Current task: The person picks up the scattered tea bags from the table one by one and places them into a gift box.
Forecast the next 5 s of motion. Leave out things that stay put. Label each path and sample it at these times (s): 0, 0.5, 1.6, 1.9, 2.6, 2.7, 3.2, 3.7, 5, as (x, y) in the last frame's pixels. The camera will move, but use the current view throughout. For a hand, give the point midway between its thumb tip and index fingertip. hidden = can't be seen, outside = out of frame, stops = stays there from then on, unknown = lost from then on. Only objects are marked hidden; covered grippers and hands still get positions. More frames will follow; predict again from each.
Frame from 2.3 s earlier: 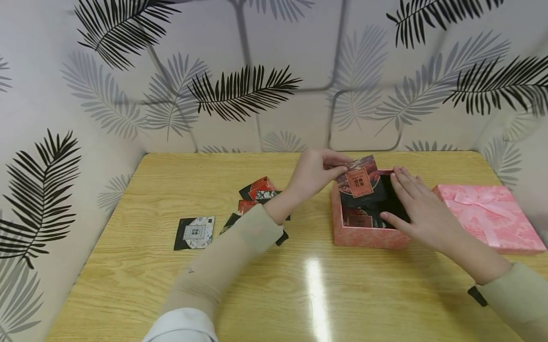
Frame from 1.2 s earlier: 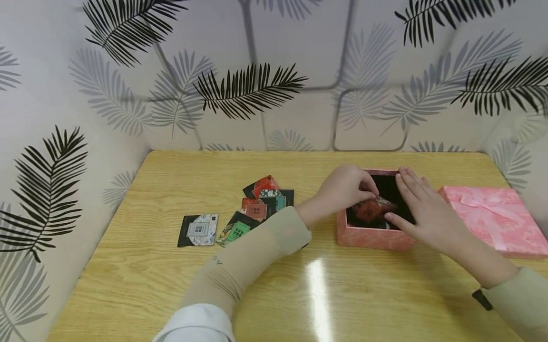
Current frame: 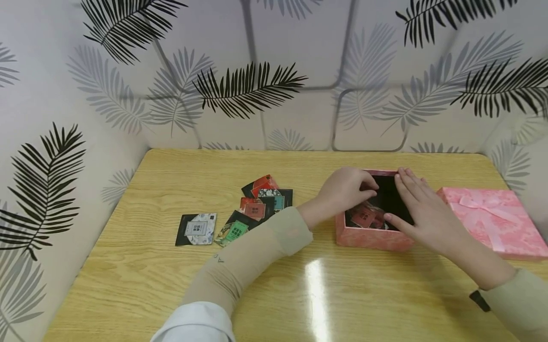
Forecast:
left hand: (370, 189) (360, 187) (258, 187) (238, 191) (219, 202) (218, 205) (213, 214) (212, 218) (213, 209)

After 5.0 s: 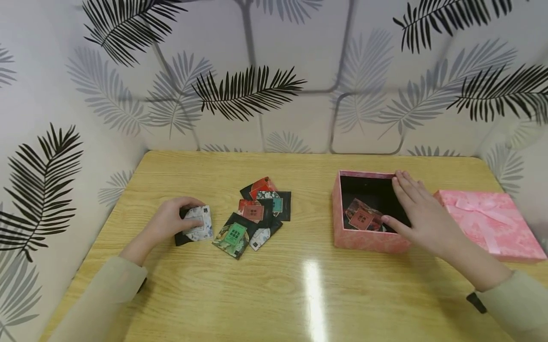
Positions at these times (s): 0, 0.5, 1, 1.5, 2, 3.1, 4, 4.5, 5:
white and black tea bag: (194, 224) (196, 219) (216, 205) (256, 188) (302, 176) (368, 198) (368, 218) stops
left hand: (211, 210) (207, 200) (219, 188) (253, 171) (294, 159) (360, 181) (372, 202) (371, 197) (365, 194)

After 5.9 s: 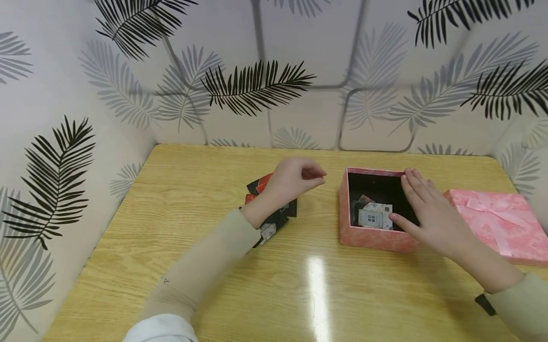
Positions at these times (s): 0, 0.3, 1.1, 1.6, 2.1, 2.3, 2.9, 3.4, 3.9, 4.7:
green and black tea bag: (241, 229) (241, 229) (241, 229) (241, 229) (241, 229) (241, 229) (241, 230) (241, 226) (242, 219) (265, 192)
left hand: (322, 178) (299, 179) (254, 191) (250, 200) (247, 208) (248, 211) (249, 216) (248, 213) (243, 201) (254, 177)

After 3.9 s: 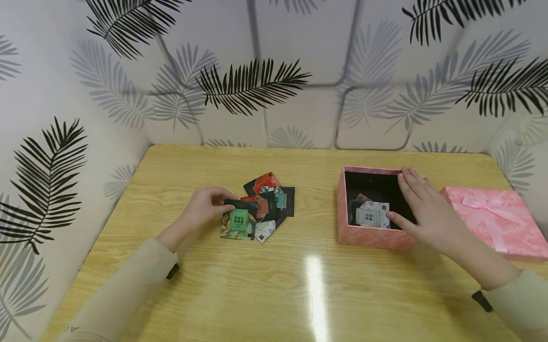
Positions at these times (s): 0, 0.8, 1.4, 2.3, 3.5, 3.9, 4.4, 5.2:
green and black tea bag: (239, 219) (261, 192) (308, 181) (382, 190) (369, 212) (367, 215) (359, 212) (359, 212)
left hand: (240, 201) (251, 177) (292, 166) (362, 170) (366, 193) (365, 194) (364, 184) (288, 175)

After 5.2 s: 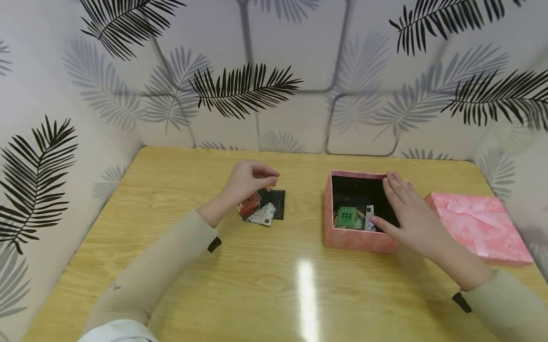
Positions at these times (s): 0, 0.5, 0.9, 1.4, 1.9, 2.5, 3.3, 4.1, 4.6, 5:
orange-red and black tea bag: (251, 203) (251, 203) (251, 203) (251, 203) (251, 199) (251, 198) (250, 189) (309, 178) (349, 186) (352, 196)
left hand: (279, 178) (256, 182) (247, 189) (245, 185) (252, 188) (253, 188) (249, 177) (299, 164) (336, 172) (343, 180)

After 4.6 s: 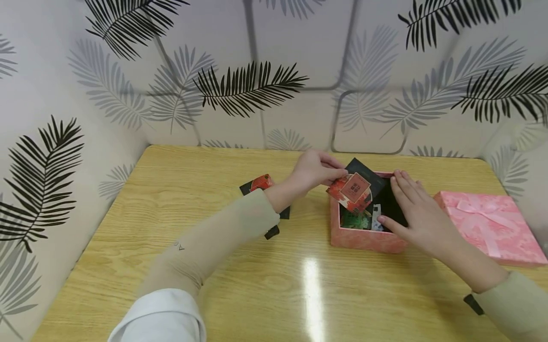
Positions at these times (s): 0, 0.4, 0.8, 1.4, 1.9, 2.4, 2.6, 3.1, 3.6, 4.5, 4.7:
orange-red and black tea bag: (356, 186) (359, 196) (359, 206) (357, 217) stops
left hand: (342, 172) (349, 179) (361, 189) (363, 197) (359, 186) (323, 176) (304, 174) (276, 170) (264, 176) (260, 185) (261, 184)

